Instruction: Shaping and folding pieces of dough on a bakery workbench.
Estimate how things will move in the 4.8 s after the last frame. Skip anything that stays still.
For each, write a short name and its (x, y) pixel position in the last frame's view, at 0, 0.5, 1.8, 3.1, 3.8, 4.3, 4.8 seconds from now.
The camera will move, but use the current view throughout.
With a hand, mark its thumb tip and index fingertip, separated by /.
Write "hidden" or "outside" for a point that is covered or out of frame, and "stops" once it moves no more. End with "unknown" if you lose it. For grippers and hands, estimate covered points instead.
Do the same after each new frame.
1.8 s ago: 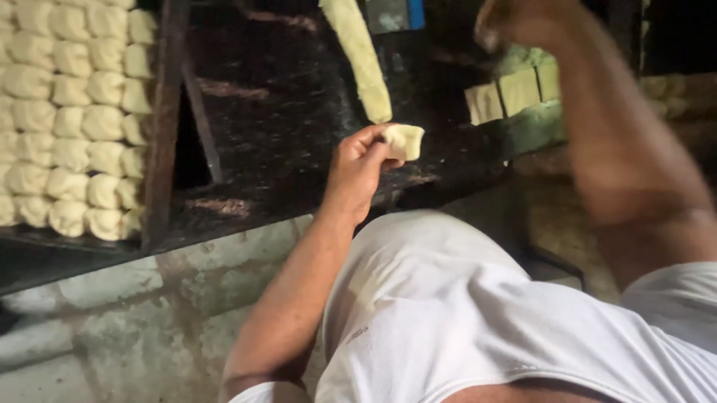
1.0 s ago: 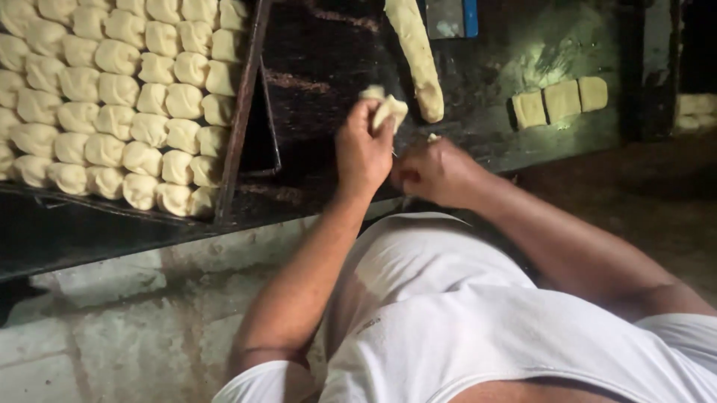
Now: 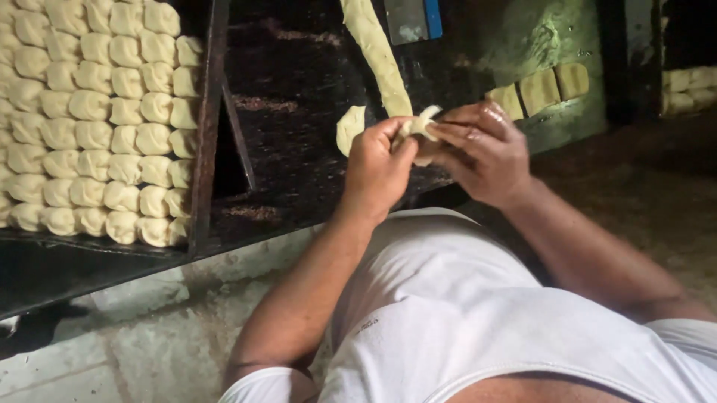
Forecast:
folded dough piece: (419, 127) (445, 133) (453, 147) outside (716, 112) hidden hidden
square dough piece: (505, 101) (505, 101) (505, 101) (505, 101) (505, 101) (505, 101) (448, 151)
left hand: (418, 141)/(427, 131) (449, 152)/(446, 142) (459, 142)/(463, 136) (448, 126)/(449, 108) (441, 122)/(445, 110) (398, 132)/(397, 117) (435, 167)/(431, 147)
right hand: (431, 156)/(438, 125) (456, 129)/(444, 109) (467, 173)/(470, 161) outside outside (644, 83)/(632, 70) (469, 153)/(466, 138)

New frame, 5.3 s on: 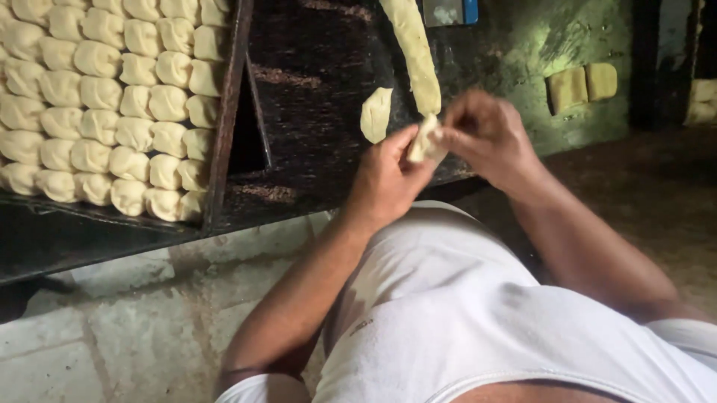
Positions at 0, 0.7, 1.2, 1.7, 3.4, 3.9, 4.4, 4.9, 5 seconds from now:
square dough piece: (425, 140) (471, 125) (501, 128) (512, 138) hidden hidden hidden hidden hidden
square dough piece: (567, 88) (567, 88) (567, 88) (567, 88) (567, 88) (541, 111) (445, 132) (487, 122) (495, 125)
left hand: (424, 155)/(426, 138) (439, 133)/(444, 123) (489, 152)/(498, 133) (479, 153)/(479, 147) (445, 131)/(450, 113) (445, 140)/(446, 128) (434, 133)/(445, 124) (472, 152)/(461, 149) (471, 146)/(463, 139)
right hand: (438, 140)/(442, 129) (471, 124)/(470, 113) (490, 149)/(505, 136) (501, 155)/(497, 126) outside (538, 132)/(540, 120) (456, 152)/(453, 128) (485, 132)/(470, 113) (503, 130)/(499, 124)

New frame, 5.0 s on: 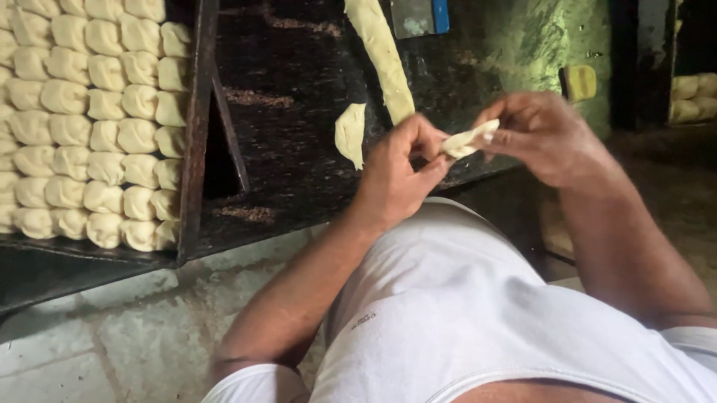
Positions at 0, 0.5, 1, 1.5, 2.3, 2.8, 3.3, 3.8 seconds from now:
square dough piece: (468, 140) (450, 135) (452, 147) (520, 130) (645, 92) (613, 96) (639, 99) hidden
rounded square dough piece: (579, 83) (579, 83) (579, 83) (579, 83) (579, 83) (579, 83) (579, 83) (582, 113)
left hand: (450, 158)/(441, 152) (455, 139)/(461, 125) (440, 151)/(407, 93) (399, 138)/(391, 104) (431, 139)/(429, 113) (413, 148)/(412, 128) (415, 153)/(415, 141) (415, 157)/(414, 145)
right hand: (483, 139)/(481, 132) (468, 168)/(465, 157) (457, 137)/(460, 113) (510, 145)/(511, 116) (644, 87)/(640, 80) (626, 94)/(625, 80) (656, 59)/(645, 47) (574, 122)/(579, 107)

